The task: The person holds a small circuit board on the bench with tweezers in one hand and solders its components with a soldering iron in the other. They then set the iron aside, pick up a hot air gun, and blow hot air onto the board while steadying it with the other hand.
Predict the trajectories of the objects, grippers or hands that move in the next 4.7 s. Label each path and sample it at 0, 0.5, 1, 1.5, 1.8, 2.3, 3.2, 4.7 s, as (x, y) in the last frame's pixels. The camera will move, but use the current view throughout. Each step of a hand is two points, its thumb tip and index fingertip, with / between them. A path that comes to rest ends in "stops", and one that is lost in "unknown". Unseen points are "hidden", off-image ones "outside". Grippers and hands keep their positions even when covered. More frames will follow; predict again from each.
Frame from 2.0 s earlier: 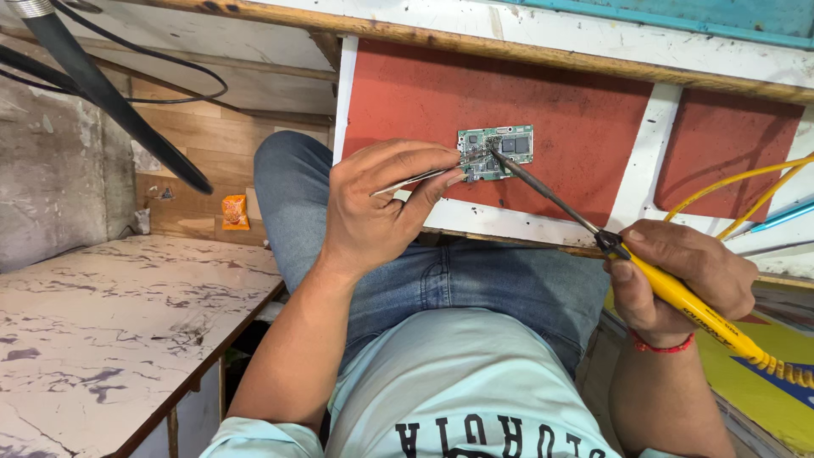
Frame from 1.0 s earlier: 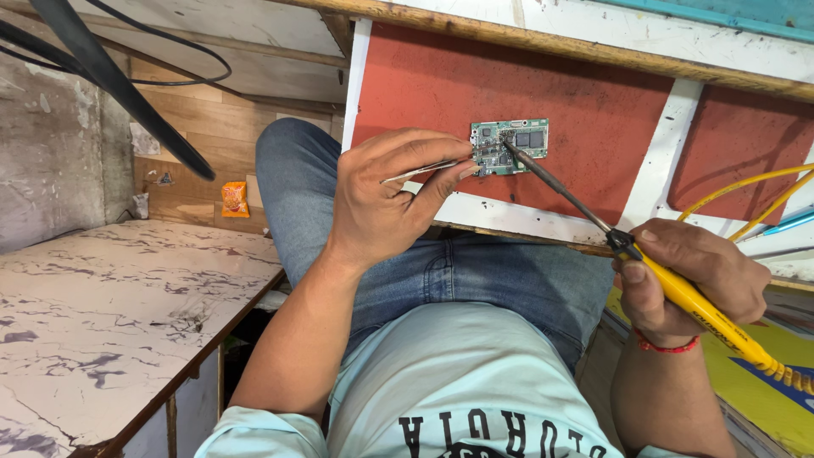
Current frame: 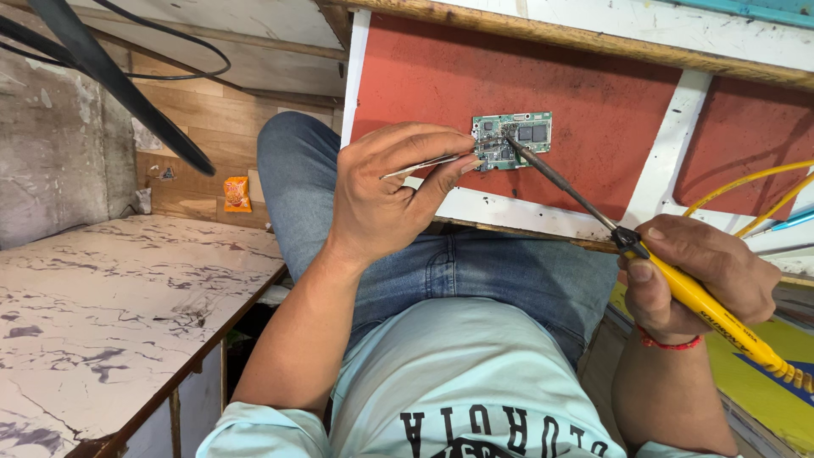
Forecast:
metal tweezers: (429, 163) (425, 163) (425, 162) (425, 162) (425, 162) (425, 159) (433, 149) (429, 145)
left hand: (471, 162)/(469, 143) (468, 164)/(467, 142) (471, 161)/(469, 145) (470, 161)/(468, 145) (470, 161)/(465, 145) (466, 158)/(464, 142) (469, 155)/(467, 140) (469, 146)/(471, 129)
right hand: (645, 255)/(656, 237) (643, 255)/(655, 235) (639, 254)/(653, 238) (631, 251)/(651, 234) (634, 252)/(651, 235) (633, 248)/(648, 230) (646, 233)/(654, 218) (639, 238)/(652, 223)

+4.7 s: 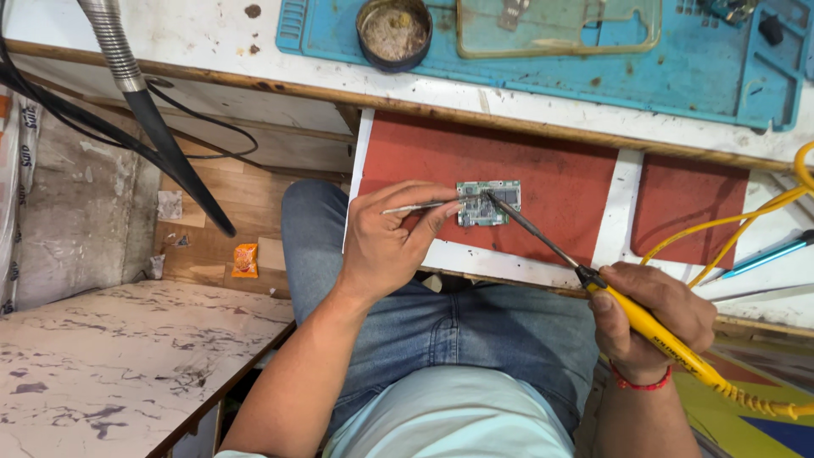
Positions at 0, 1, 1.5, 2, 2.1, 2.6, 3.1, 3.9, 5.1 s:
yellow soldering iron: (608, 293) (610, 301) (629, 308) (612, 305) (611, 303) (610, 301) (611, 301) stops
right hand: (603, 283)/(614, 271) (603, 294)/(615, 279) (625, 303)/(630, 282) (608, 298)/(616, 279) (606, 296)/(616, 280) (606, 296)/(615, 279) (607, 293)/(616, 275) stops

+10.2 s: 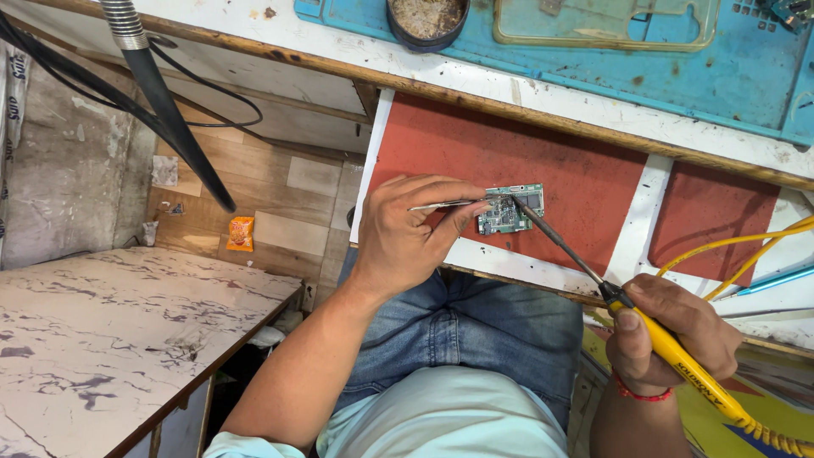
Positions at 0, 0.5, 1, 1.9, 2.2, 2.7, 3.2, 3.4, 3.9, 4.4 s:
metal tweezers: (448, 204) (445, 207) (445, 204) (448, 213) (446, 214) (448, 215) (442, 218) (443, 218) (435, 219) (441, 219)
left hand: (484, 209)/(481, 197) (480, 210)/(477, 195) (481, 209)/(476, 194) (481, 219)/(476, 201) (483, 221)/(475, 204) (483, 220)/(479, 203) (477, 222)/(473, 210) (477, 222)/(473, 210) (470, 219)/(465, 209) (476, 222)/(471, 209)
right hand: (635, 309)/(643, 293) (631, 304)/(640, 285) (623, 291)/(632, 278) (632, 311)/(640, 293) (624, 314)/(635, 294) (630, 317)/(642, 298) (628, 314)/(637, 297) stops

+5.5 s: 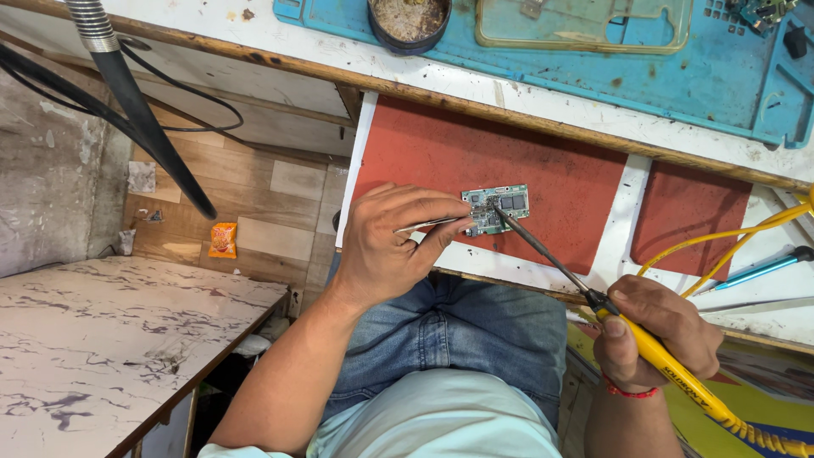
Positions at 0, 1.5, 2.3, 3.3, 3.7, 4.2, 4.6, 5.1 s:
right hand: (619, 315)/(627, 299) (605, 306)/(616, 290) (611, 307)/(619, 290) (613, 310)/(621, 294) (612, 308)/(622, 291) (630, 316)/(635, 293) (619, 308)/(628, 289) (611, 309)/(619, 292)

